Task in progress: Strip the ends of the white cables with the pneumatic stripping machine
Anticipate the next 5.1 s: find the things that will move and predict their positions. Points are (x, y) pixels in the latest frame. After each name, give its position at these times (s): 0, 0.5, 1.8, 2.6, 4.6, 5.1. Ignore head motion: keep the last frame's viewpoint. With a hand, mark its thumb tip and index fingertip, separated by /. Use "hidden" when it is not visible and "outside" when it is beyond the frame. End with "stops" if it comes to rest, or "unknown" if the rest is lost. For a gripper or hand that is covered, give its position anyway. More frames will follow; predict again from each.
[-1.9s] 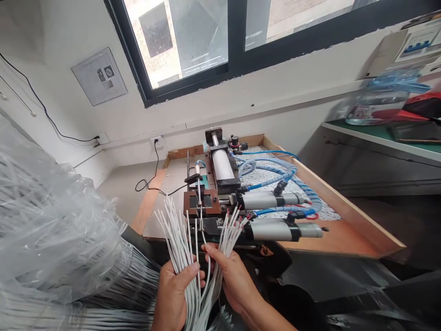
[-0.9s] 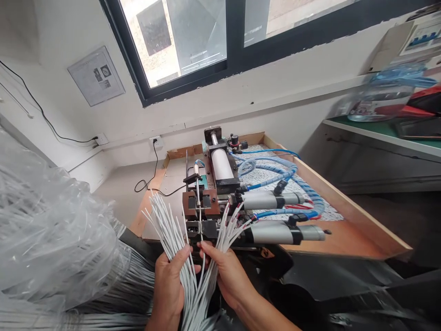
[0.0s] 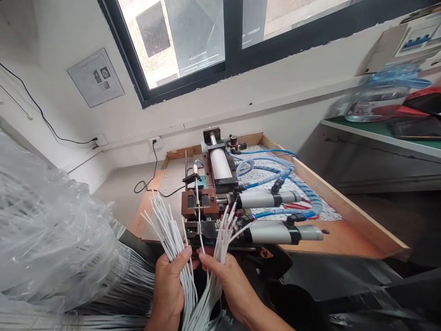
bundle of unstripped white cables: (178, 254) (177, 251) (175, 246) (180, 254) (172, 271) (182, 277)
bundle of stripped white cables: (219, 257) (221, 256) (218, 252) (223, 259) hidden outside
left hand: (190, 248)/(190, 246) (187, 242)/(189, 246) (187, 238)/(186, 242) (190, 246)/(191, 246) (178, 257)/(181, 261) (184, 266)/(184, 258)
right hand: (201, 253)/(198, 259) (206, 243)/(203, 252) (203, 239)/(206, 246) (208, 252)/(205, 261) unknown

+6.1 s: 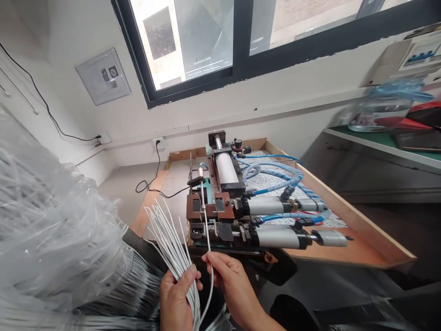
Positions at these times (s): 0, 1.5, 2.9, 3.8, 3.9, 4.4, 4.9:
bundle of unstripped white cables: (179, 262) (188, 269) (183, 275) (182, 269) stops
bundle of stripped white cables: (220, 323) (226, 259) (227, 265) (225, 259) (222, 259) (227, 259) (217, 259)
left hand: (193, 267)/(192, 269) (204, 270)/(203, 273) (199, 275)/(198, 278) (197, 269)/(196, 270) (198, 271)/(197, 271) (193, 266)/(194, 264) (203, 271)/(197, 271)
right hand: (208, 251)/(201, 260) (208, 248)/(206, 260) (208, 256)/(205, 264) (207, 251)/(205, 261) (203, 255)/(201, 263) (211, 245)/(212, 254) (203, 247)/(200, 254)

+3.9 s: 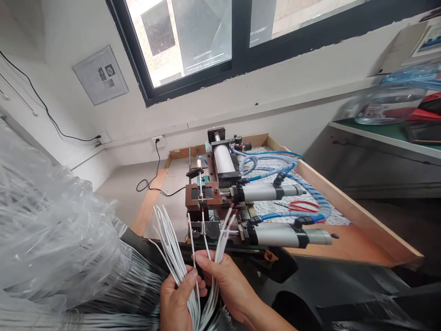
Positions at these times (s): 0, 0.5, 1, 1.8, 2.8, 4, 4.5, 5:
bundle of stripped white cables: (218, 259) (224, 258) (214, 259) (220, 263) (218, 264) (230, 269) (219, 267) (224, 264)
left hand: (194, 271)/(194, 270) (189, 266)/(191, 263) (199, 272)/(194, 271) (197, 273)/(193, 273) (199, 280)/(196, 279) (189, 274)/(191, 273) (189, 274)/(192, 275) (187, 272)/(190, 277)
right hand: (198, 255)/(197, 264) (207, 245)/(209, 255) (198, 248)/(196, 254) (205, 247)/(204, 258) (199, 258)/(198, 265) (206, 259)/(208, 273) (199, 259)/(199, 262) (208, 252)/(203, 257)

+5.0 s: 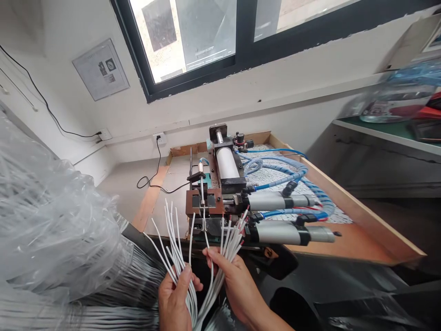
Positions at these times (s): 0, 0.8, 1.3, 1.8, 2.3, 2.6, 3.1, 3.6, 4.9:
bundle of unstripped white cables: (178, 267) (178, 260) (181, 261) (180, 261) (185, 271) (177, 264) (173, 262) (177, 264) (174, 258)
bundle of stripped white cables: (225, 259) (222, 254) (221, 266) (240, 286) (228, 264) (227, 257) (222, 256) hidden (224, 274)
left hand: (188, 267)/(191, 272) (187, 260)/(188, 257) (190, 260)/(191, 256) (191, 261)/(194, 261) (204, 275)/(201, 277) (188, 263)/(191, 267) (181, 259)/(184, 261) (187, 263)/(188, 264) (186, 257)/(186, 256)
right hand: (209, 247)/(204, 252) (208, 237)/(207, 241) (199, 263)/(200, 268) (211, 288)/(208, 289) (210, 252)/(201, 253) (209, 245)/(203, 251) (208, 240)/(203, 248) unknown

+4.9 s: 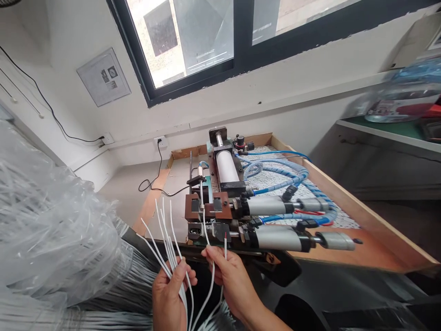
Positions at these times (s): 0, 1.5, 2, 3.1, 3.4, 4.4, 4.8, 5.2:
bundle of unstripped white cables: (172, 263) (179, 266) (169, 255) (179, 264) (175, 267) (176, 270) (177, 269) (184, 275)
bundle of stripped white cables: (222, 280) (210, 290) (221, 265) (216, 264) (220, 269) (222, 268) (222, 266) (215, 267)
left hand: (184, 262)/(184, 261) (185, 263)/(187, 260) (171, 248)/(177, 244) (193, 257)/(188, 250) (183, 259)/(184, 251) (183, 266)/(191, 265) (183, 266)/(192, 265) (191, 275)/(200, 274)
right hand: (209, 246)/(203, 256) (192, 278)/(191, 288) (206, 246)/(205, 254) (200, 245)/(197, 249) (201, 251)/(198, 257) (205, 254)/(202, 260) (206, 253)/(203, 260) (198, 254)/(195, 261)

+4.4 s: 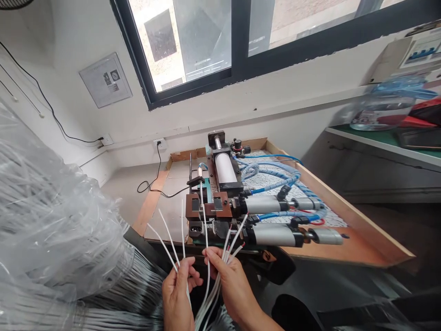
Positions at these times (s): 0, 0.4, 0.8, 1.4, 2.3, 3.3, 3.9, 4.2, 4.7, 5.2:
bundle of unstripped white cables: (179, 266) (180, 265) (187, 271) (186, 269) (199, 259) hidden hidden hidden hidden hidden
bundle of stripped white cables: (223, 263) (224, 260) (217, 261) (220, 258) (218, 258) (229, 275) (238, 329) (235, 278) (227, 257) outside
single white cable: hidden hidden hidden hidden (198, 251) (210, 256) (205, 321) (217, 258) (209, 239) (208, 313)
left hand: (186, 262)/(193, 261) (186, 261)/(194, 261) (194, 270)/(202, 270) (189, 272)/(202, 274) (204, 291)/(211, 305) (200, 288)/(208, 308) (180, 278)/(183, 280) (172, 268)/(177, 270) (179, 266)/(183, 273) (198, 280)/(203, 275)
right hand: (207, 249)/(204, 256) (208, 248)/(205, 256) (200, 249)/(197, 257) (206, 243)/(203, 253) (202, 248)/(197, 255) (210, 263)/(208, 271) outside (218, 267)/(211, 274) (212, 244)/(207, 254) (211, 322)/outside

